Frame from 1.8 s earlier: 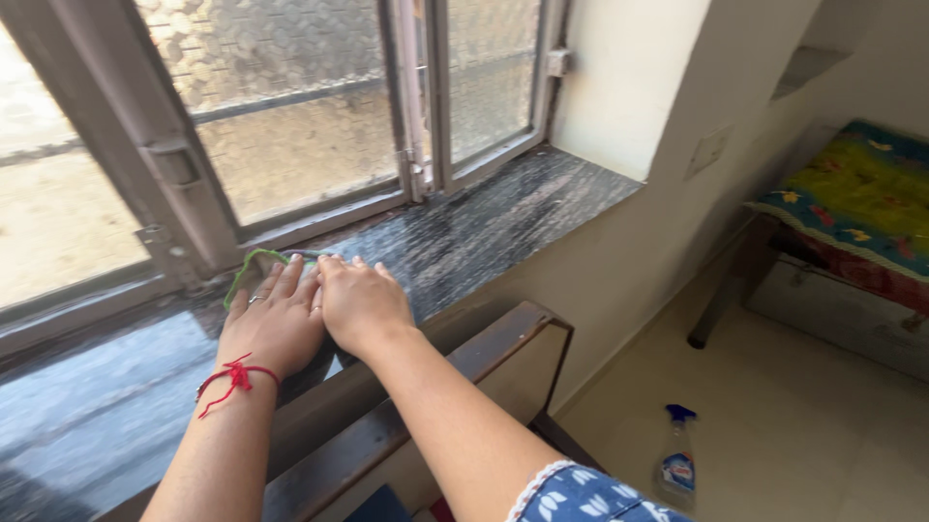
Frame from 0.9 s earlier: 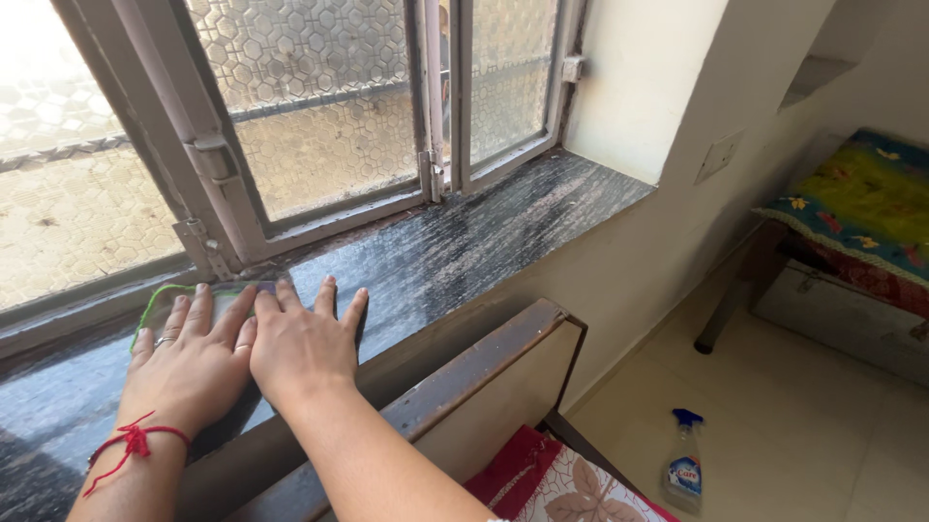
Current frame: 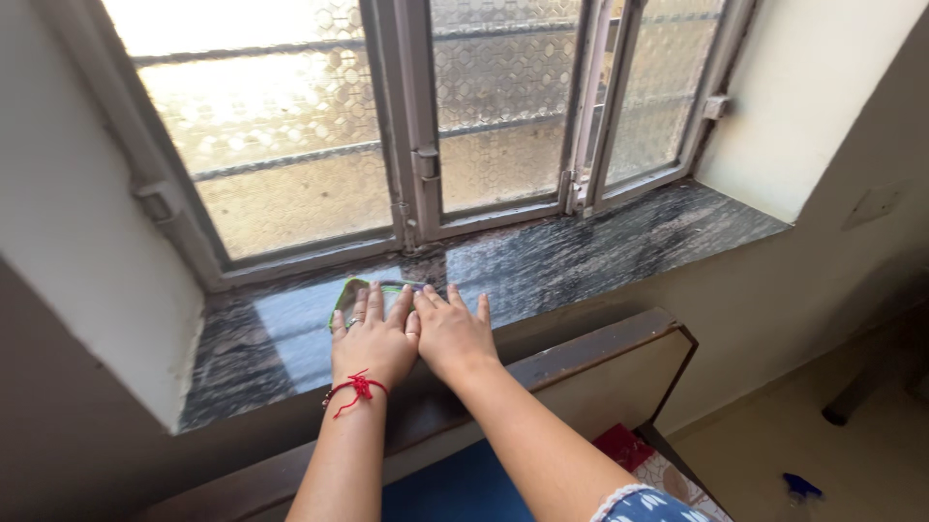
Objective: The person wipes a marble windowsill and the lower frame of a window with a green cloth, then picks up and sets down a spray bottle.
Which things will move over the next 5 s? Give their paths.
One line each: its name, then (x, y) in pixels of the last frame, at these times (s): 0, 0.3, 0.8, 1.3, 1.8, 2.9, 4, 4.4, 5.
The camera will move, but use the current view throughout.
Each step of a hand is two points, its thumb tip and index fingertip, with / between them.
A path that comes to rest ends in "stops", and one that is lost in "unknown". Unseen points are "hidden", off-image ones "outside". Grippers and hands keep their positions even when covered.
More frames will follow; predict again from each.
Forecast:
grey cloth with green trim: (372, 302) (362, 315) (276, 322) (233, 302) (232, 304) (298, 329) (275, 300) (327, 285) (204, 241)
left hand: (415, 316)/(407, 285) (405, 330)/(398, 296) (320, 324)/(307, 296) (268, 307)/(248, 283) (268, 312)/(248, 289) (296, 298)/(287, 322) (237, 297)/(228, 285) (262, 303)/(237, 285) (273, 310)/(231, 287)
right hand: (417, 316)/(418, 292) (407, 331)/(409, 304) (319, 329)/(322, 306) (265, 309)/(265, 285) (265, 311)/(268, 289) (310, 324)/(317, 282) (234, 359)/(235, 305) (313, 299)/(316, 272) (255, 261)/(205, 236)

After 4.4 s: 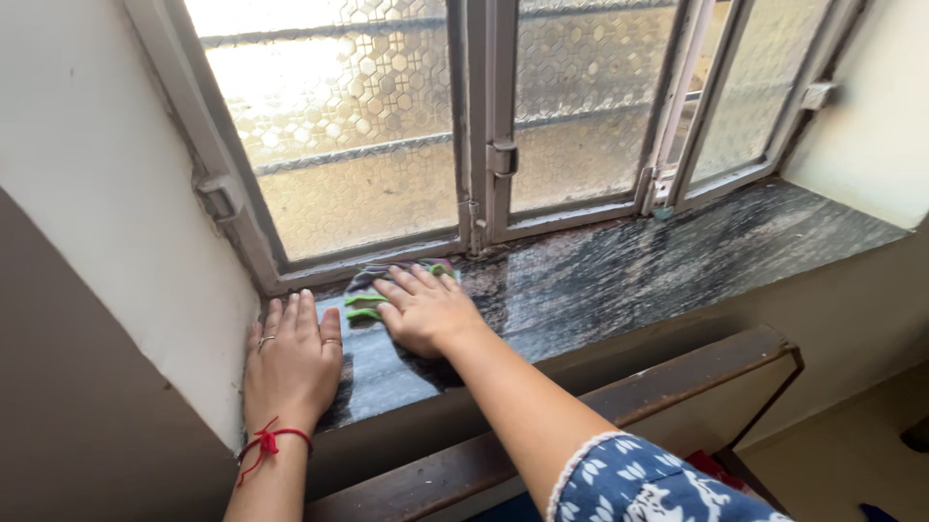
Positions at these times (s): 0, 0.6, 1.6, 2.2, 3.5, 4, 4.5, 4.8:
grey cloth with green trim: (395, 293) (276, 246) (393, 259) (439, 248) (443, 131) (442, 201) (439, 212) (382, 232)
left hand: (332, 313)/(304, 292) (341, 319)/(296, 294) (340, 319)/(289, 300) (388, 280)/(379, 241) (438, 251)/(414, 202) (436, 249)/(412, 198) (433, 272)/(413, 229) (322, 276)/(279, 235)
right hand: (382, 308)/(382, 278) (326, 268)/(277, 241) (404, 269)/(401, 272) (451, 251)/(440, 243) (457, 140)/(448, 99) (461, 212)/(452, 193) (454, 222)/(447, 220) (404, 223)/(384, 219)

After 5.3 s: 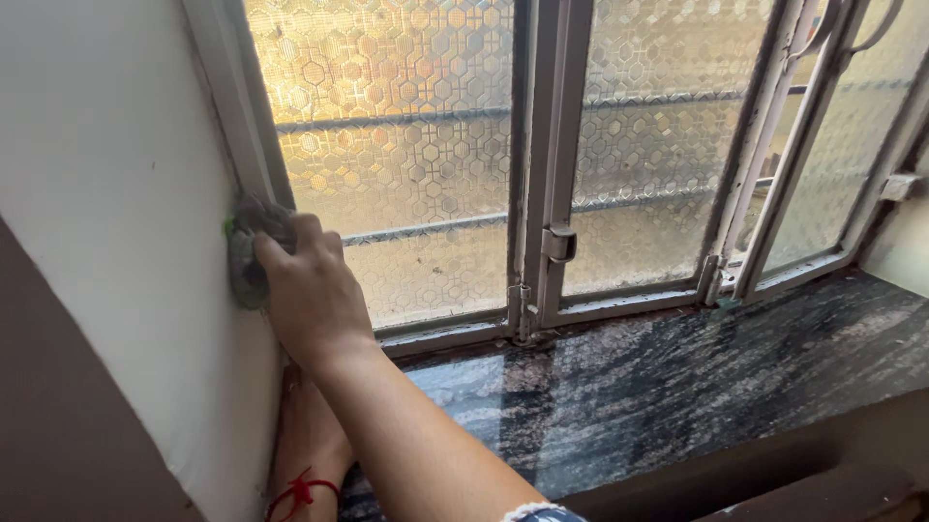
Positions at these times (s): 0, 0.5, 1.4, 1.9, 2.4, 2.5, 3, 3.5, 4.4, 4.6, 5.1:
grey cloth with green trim: (257, 251) (320, 342) (488, 340) (505, 395) (518, 382) (533, 379) (592, 205) (558, 234) (624, 284) (623, 306) (702, 291)
left hand: (365, 372)/(314, 327) (343, 369)/(322, 328) (374, 379)/(361, 349) (514, 301)/(528, 258) (531, 294)/(523, 261) (530, 293)/(519, 261) (528, 309)/(518, 261) (524, 317)/(521, 265) (624, 278)/(630, 236) (616, 286)/(623, 241) (705, 318)/(680, 274)
right hand: (284, 275)/(255, 232) (345, 363)/(330, 354) (529, 344)/(524, 340) (518, 342)/(525, 334) (533, 352)/(532, 327) (549, 365)/(543, 335) (609, 209)/(621, 172) (555, 252)/(573, 222) (618, 302)/(605, 284) (636, 306)/(619, 296) (722, 287)/(711, 279)

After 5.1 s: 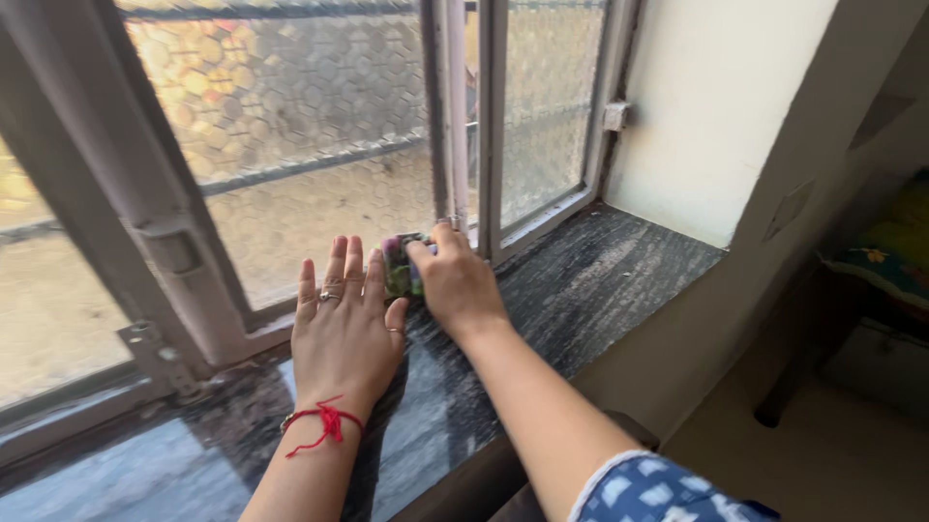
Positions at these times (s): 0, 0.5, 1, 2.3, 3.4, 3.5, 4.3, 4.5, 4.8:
grey cloth with green trim: (406, 267) (409, 277) (403, 355) outside outside outside outside outside (41, 476)
left hand: (403, 303)/(373, 252) (410, 313)/(384, 262) (389, 389)/(382, 361) outside outside outside outside outside (76, 468)/(36, 458)
right hand: (426, 257)/(416, 249) (423, 288)/(423, 277) (420, 374)/(417, 366) outside outside outside outside (185, 511)/(233, 418) (207, 490)/(252, 403)

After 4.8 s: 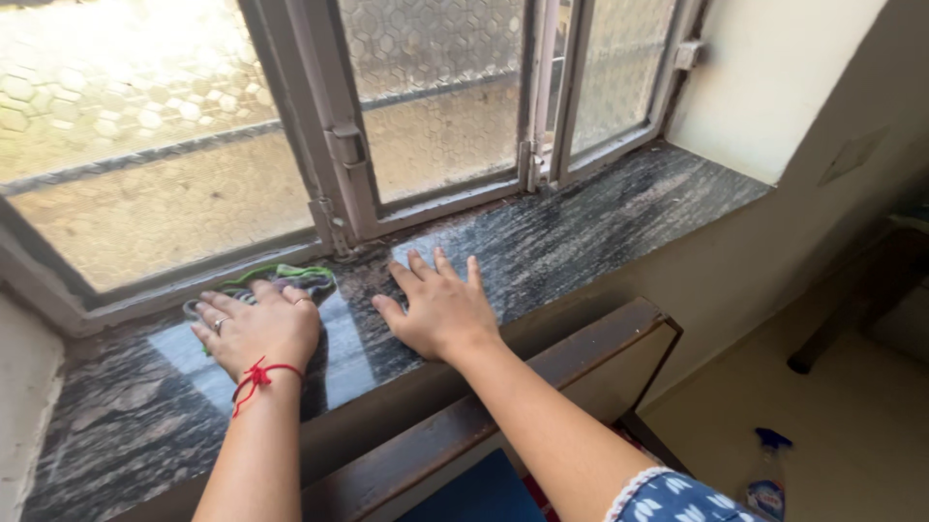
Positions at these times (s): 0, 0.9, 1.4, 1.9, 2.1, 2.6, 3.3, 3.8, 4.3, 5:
grey cloth with green trim: (264, 293) (371, 270) (437, 303) (457, 264) (498, 265) (524, 254) (549, 228) (570, 256) (556, 281) (530, 315)
left hand: (286, 290)/(256, 284) (331, 249)/(370, 237) (341, 279)/(334, 269) (366, 288)/(350, 276) (369, 289)/(351, 272) (469, 241)/(459, 227) (497, 242)/(478, 222) (501, 248)/(498, 224) (483, 269)/(465, 247) (456, 313)/(444, 282)
right hand: (377, 302)/(394, 260) (440, 241)/(452, 231) (367, 318)/(372, 277) (415, 263)/(420, 233) (459, 265)/(463, 234) (473, 267)/(467, 236) (510, 223)/(511, 198) (524, 252)/(526, 223) (504, 285)/(506, 250) (474, 329)/(467, 284)

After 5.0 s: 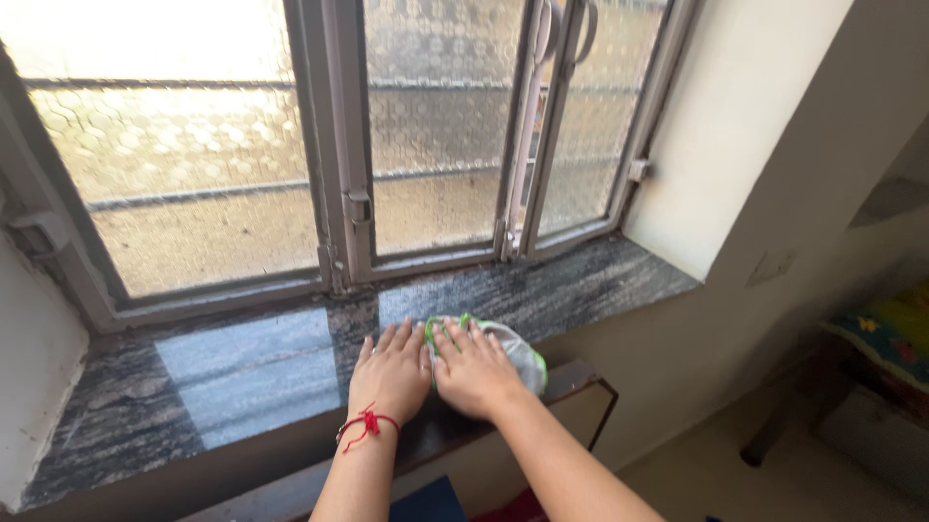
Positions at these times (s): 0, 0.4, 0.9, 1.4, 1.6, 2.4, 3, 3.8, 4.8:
grey cloth with green trim: (486, 355) (463, 342) (423, 332) (412, 346) (404, 347) (387, 347) (306, 387) (238, 382) (234, 420)
left hand: (425, 347)/(420, 321) (397, 340)/(402, 303) (352, 341)/(351, 309) (344, 357)/(359, 317) (327, 358)/(342, 323) (309, 354)/(324, 323) (206, 406)/(224, 366) (136, 393)/(132, 372) (131, 428)/(130, 408)
right hand: (438, 361)/(438, 325) (412, 349)/(414, 314) (366, 341)/(370, 309) (355, 354)/(363, 321) (352, 354)/(357, 319) (320, 356)/(330, 323) (225, 408)/(238, 362) (147, 422)/(151, 368) (133, 457)/(145, 402)

